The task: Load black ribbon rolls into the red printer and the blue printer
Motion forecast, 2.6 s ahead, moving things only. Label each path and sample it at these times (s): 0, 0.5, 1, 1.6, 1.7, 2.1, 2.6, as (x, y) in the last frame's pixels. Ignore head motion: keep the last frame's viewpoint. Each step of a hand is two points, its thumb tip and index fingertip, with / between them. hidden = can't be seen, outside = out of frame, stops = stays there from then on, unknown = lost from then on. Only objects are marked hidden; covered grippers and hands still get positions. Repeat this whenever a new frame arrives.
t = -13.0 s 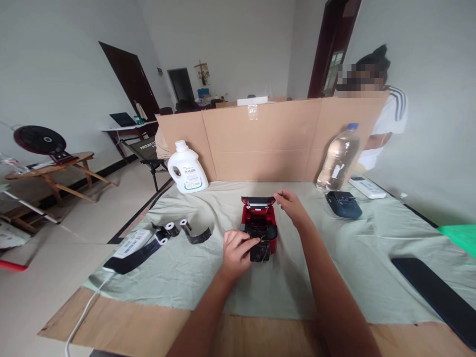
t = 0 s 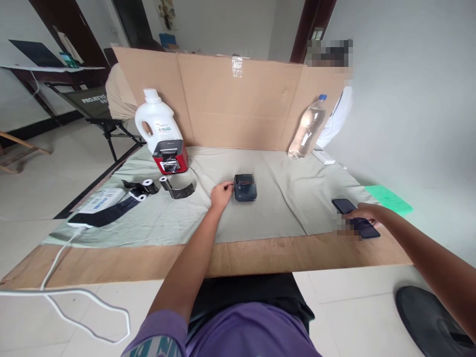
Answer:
left hand: (230, 186)/(234, 184) (231, 189)/(237, 187) (233, 188)/(237, 185) (239, 184)/(238, 181) stops
right hand: (341, 203)/(357, 209) (261, 172)/(257, 172) unknown

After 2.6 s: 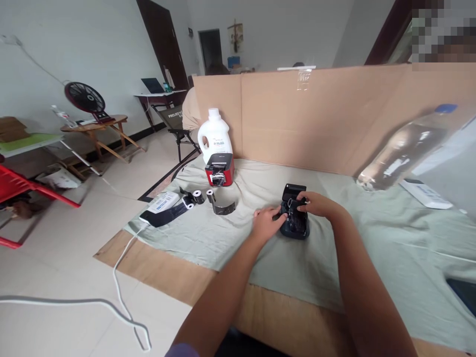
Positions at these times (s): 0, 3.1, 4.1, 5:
black ribbon roll: (217, 202) (217, 202) (245, 195) (298, 177)
black ribbon roll: (295, 210) (239, 195) (227, 198) (218, 193)
right hand: (300, 208)/(298, 204) (231, 185)/(238, 180) (253, 182)/(258, 183) (313, 166)/(319, 167)

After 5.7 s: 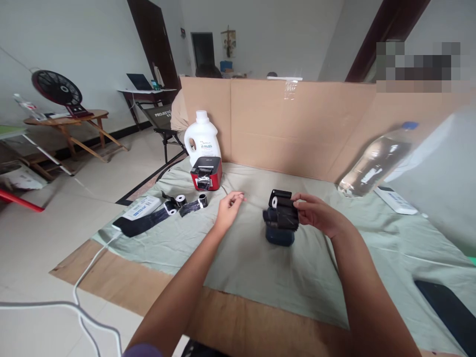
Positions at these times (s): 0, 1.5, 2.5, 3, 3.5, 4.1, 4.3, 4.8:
small dark blue printer: (280, 232) (280, 232) (280, 232) (280, 232) (280, 232) (280, 223) stops
black ribbon roll: (284, 210) (281, 232) stops
left hand: (242, 195)/(245, 196) (168, 159)/(203, 129) unknown

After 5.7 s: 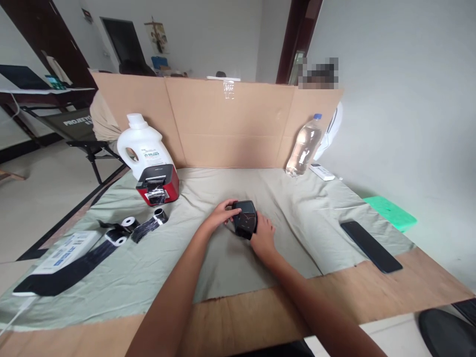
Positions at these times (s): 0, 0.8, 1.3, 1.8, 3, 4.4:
red printer with black lid: (158, 184) (158, 184) (158, 184) (158, 184) (163, 178) (244, 210)
small dark blue printer: (245, 217) (290, 196) (314, 184) stops
black ribbon roll: (246, 225) (301, 200) (327, 188) (326, 189) (319, 189) (319, 189)
black ribbon roll: (155, 195) (155, 195) (155, 195) (155, 195) (162, 188) (247, 226)
left hand: (241, 209)/(238, 201) (237, 204)/(234, 199) (239, 206)/(237, 203) (218, 190)/(219, 193) (146, 180)/(152, 179) (228, 224)/(225, 207)

